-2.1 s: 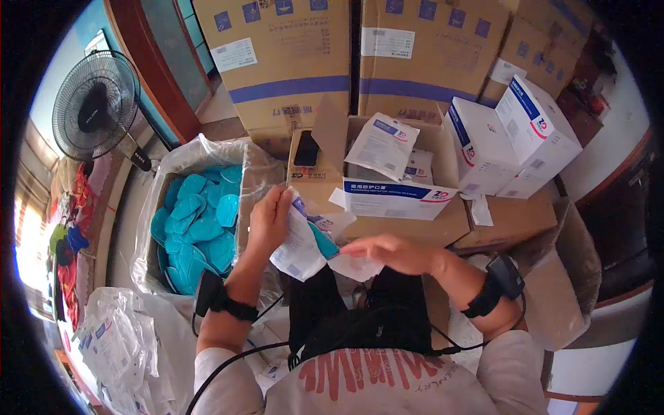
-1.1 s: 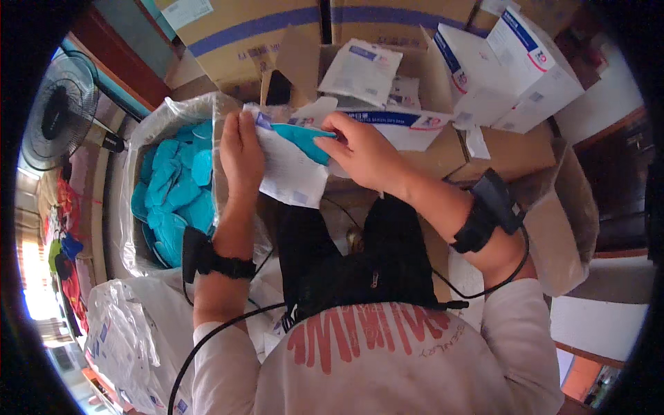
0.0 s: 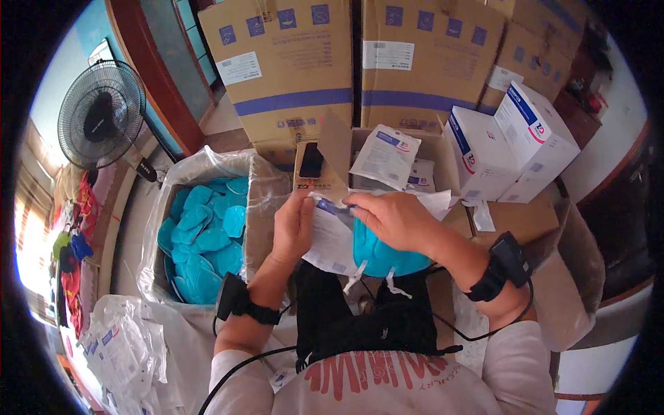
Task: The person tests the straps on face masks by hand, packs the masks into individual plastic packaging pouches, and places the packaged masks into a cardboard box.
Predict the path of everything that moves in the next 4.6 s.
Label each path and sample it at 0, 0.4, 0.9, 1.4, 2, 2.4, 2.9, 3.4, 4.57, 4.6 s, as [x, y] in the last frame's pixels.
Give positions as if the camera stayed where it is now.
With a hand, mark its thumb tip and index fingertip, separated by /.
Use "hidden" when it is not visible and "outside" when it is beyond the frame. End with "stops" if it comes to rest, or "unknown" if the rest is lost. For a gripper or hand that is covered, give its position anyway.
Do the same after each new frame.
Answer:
torn white mask pouches: [331, 239] [330, 248] [326, 242] [330, 254] [329, 250] [109, 258] [116, 347] hidden hidden hidden
teal face mask: [388, 252] [394, 265] [394, 266] [390, 267] [422, 213] [494, 207] [460, 217] [446, 247] [393, 223] [394, 223]
teal face mask: hidden hidden hidden hidden [406, 132] [477, 132] [420, 158] [382, 215] [374, 197] [375, 197]
white elastic mask straps: [373, 280] [366, 292] [369, 288] [377, 293] [388, 236] [477, 227] [436, 245] [413, 274] [328, 269] [328, 269]
left hand: [307, 198]/[310, 193] [321, 198]/[320, 192] [312, 189]/[313, 186] [338, 216]/[339, 209] [317, 201]/[317, 199] [84, 270]/[76, 261] [93, 383]/[94, 391] [348, 214]/[349, 175] [355, 202]/[366, 189] [355, 203]/[368, 190]
right hand: [358, 214]/[355, 203] [353, 232]/[374, 234] [359, 223]/[361, 217] [359, 233]/[355, 224] [439, 157]/[429, 159] [489, 166]/[479, 165] [451, 164]/[444, 169] [418, 209]/[419, 204] [382, 162]/[380, 155] [383, 160]/[381, 154]

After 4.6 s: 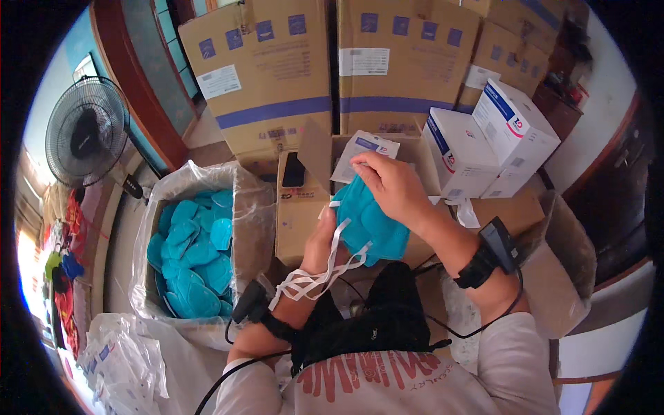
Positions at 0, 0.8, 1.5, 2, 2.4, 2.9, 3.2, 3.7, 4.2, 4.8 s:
teal face mask: [376, 226] [337, 203] [361, 210] [360, 224] [359, 242] [299, 201] [265, 202] [275, 207] [272, 204] [336, 299]
teal face mask: [355, 202] [324, 182] [356, 202] [358, 218] [358, 238] [301, 195] [267, 196] [278, 203] [275, 200] [338, 296]
white elastic mask straps: [314, 275] [311, 281] [332, 271] [355, 271] [359, 272] [351, 228] [340, 221] [327, 237] [314, 243] [338, 248]
left hand: [337, 209]/[349, 196] [314, 209]/[310, 191] [326, 207]/[309, 173] [334, 200]/[338, 185] [370, 193]/[362, 185] [280, 157]/[286, 166] [246, 157]/[253, 169] [268, 154]/[271, 162] [266, 152]/[269, 161] [357, 282]/[368, 259]
right hand: [361, 166]/[359, 160] [372, 196]/[371, 202] [390, 195]/[389, 189] [379, 215]/[379, 199] [371, 203]/[363, 192] [379, 243]/[374, 250] [404, 233]/[394, 244] [377, 242]/[371, 253] [356, 254]/[355, 264] [350, 241]/[348, 245]

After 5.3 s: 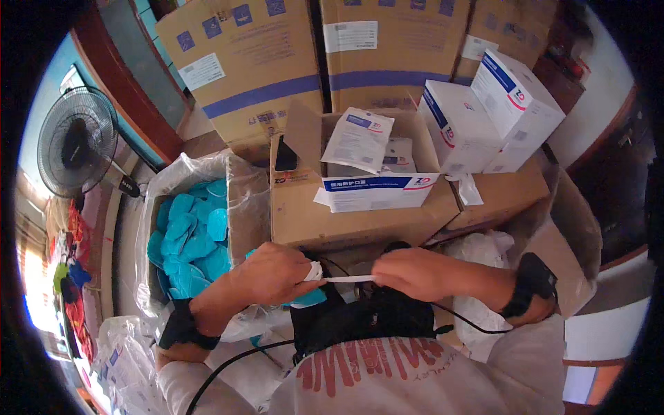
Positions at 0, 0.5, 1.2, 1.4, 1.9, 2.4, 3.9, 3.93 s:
teal face mask: [305, 297] [282, 222] [272, 178] [255, 176] [257, 223] [307, 293] [249, 258] [251, 263]
teal face mask: [307, 297] [291, 222] [282, 177] [264, 176] [259, 219] [309, 295] [252, 258] [254, 263]
white elastic mask straps: [340, 277] [298, 229] [320, 250] [316, 241] [305, 260] [339, 257] [277, 261] [274, 263]
left hand: [313, 283]/[295, 278] [265, 171]/[281, 179] [244, 132]/[262, 139] [225, 136]/[242, 141] [261, 187]/[244, 178] [347, 267]/[348, 263] [258, 223]/[255, 222] [262, 225]/[260, 222]
right hand: [383, 285]/[387, 281] [378, 206]/[370, 216] [344, 262]/[336, 287] [348, 262]/[345, 280] [355, 264]/[351, 278] [351, 255]/[353, 256] [405, 284]/[411, 290] [409, 277]/[413, 286]

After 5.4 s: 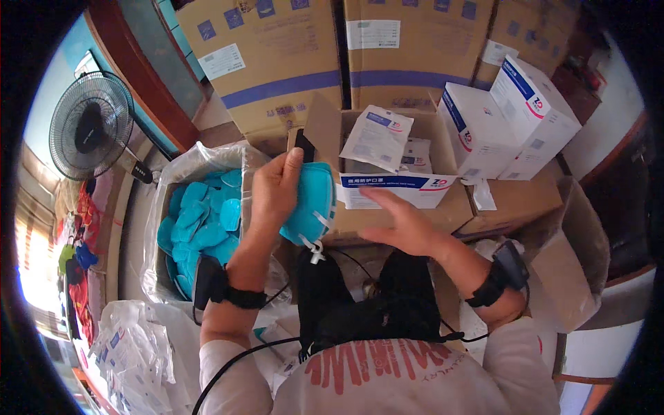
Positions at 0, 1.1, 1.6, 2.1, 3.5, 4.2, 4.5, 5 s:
teal face mask: [310, 203] [359, 172] [325, 167] [320, 176] hidden hidden hidden hidden
teal face mask: [313, 199] [365, 167] [336, 165] [324, 174] hidden hidden hidden hidden
white printed mask pouch: [378, 138] [378, 138] [378, 138] [378, 138] [378, 138] [378, 138] [378, 136] [335, 152]
white elastic mask straps: [315, 247] [353, 243] [372, 218] [339, 220] [530, 245] hidden hidden hidden
left hand: [297, 150]/[296, 163] [353, 125]/[343, 144] [291, 120]/[314, 140] [291, 133]/[306, 158] [205, 172]/[203, 167] [370, 170]/[368, 151] [374, 167]/[363, 143] [310, 129]/[321, 131]
right hand: [365, 244]/[357, 214] [340, 228]/[355, 233] [382, 172]/[369, 177] [342, 229]/[340, 218] [545, 231]/[532, 234] [462, 163]/[456, 162] [385, 134]/[387, 136] [411, 144]/[405, 146]

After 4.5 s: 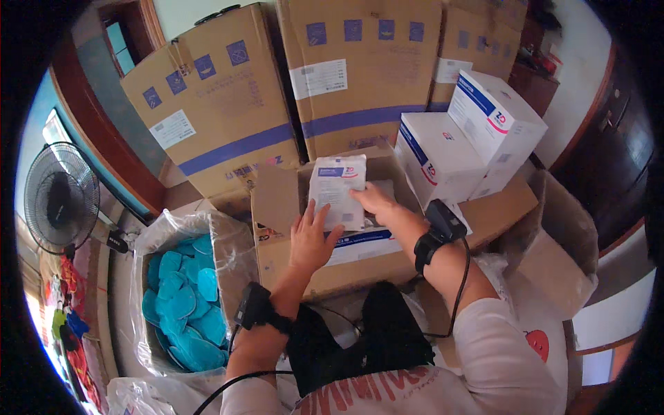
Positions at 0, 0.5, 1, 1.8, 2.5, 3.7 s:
white printed mask pouch: [337, 192] [294, 225] [311, 261] [325, 258] [331, 285] [319, 350]
white printed mask pouch: [382, 193] [382, 193] [382, 193] [377, 203] [335, 283] [321, 351]
left hand: [338, 227]/[323, 203] [265, 205]/[277, 204] [285, 250]/[293, 248] [318, 253]/[315, 243] [298, 254]/[317, 251] [324, 300]/[325, 303]
right hand: [345, 188]/[347, 188] [372, 194]/[367, 195] [382, 213]/[380, 196] [380, 189]/[381, 187] [354, 234]/[350, 226] [335, 313]/[336, 306]

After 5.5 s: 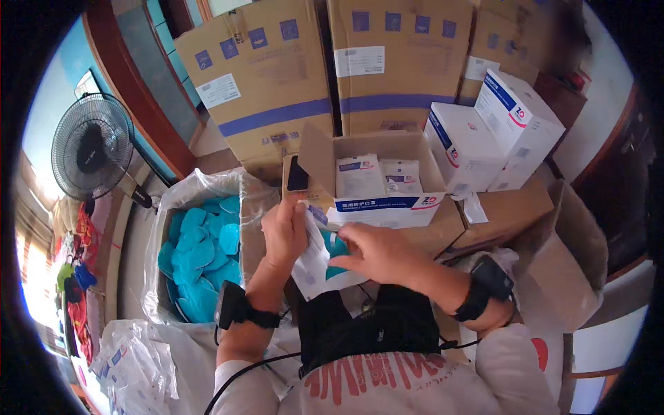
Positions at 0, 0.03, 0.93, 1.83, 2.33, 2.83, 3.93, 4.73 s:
white printed mask pouch: [312, 254] [312, 253] [299, 273] [300, 271] [300, 267] [190, 278] [140, 361] hidden
white printed mask pouch: [316, 251] [316, 250] [303, 265] [304, 264] [303, 261] [196, 277] [143, 360] hidden
teal face mask: [335, 254] [333, 254] [371, 285] [366, 281] [363, 283] [469, 195] [421, 242] [442, 281]
teal face mask: hidden hidden hidden hidden [331, 234] [428, 136] [377, 200] [364, 196]
left hand: [298, 204]/[299, 201] [298, 206]/[300, 202] [276, 231]/[281, 227] [280, 222]/[289, 218] [279, 215]/[283, 210] [127, 255]/[121, 240] [54, 262]/[52, 255] [342, 192]/[338, 191]
right hand: [341, 269]/[343, 249] [336, 263]/[340, 245] [341, 258]/[342, 246] [340, 255]/[337, 249] [345, 234]/[342, 236] [463, 169]/[450, 164] [415, 194]/[411, 196] [412, 241]/[384, 217]

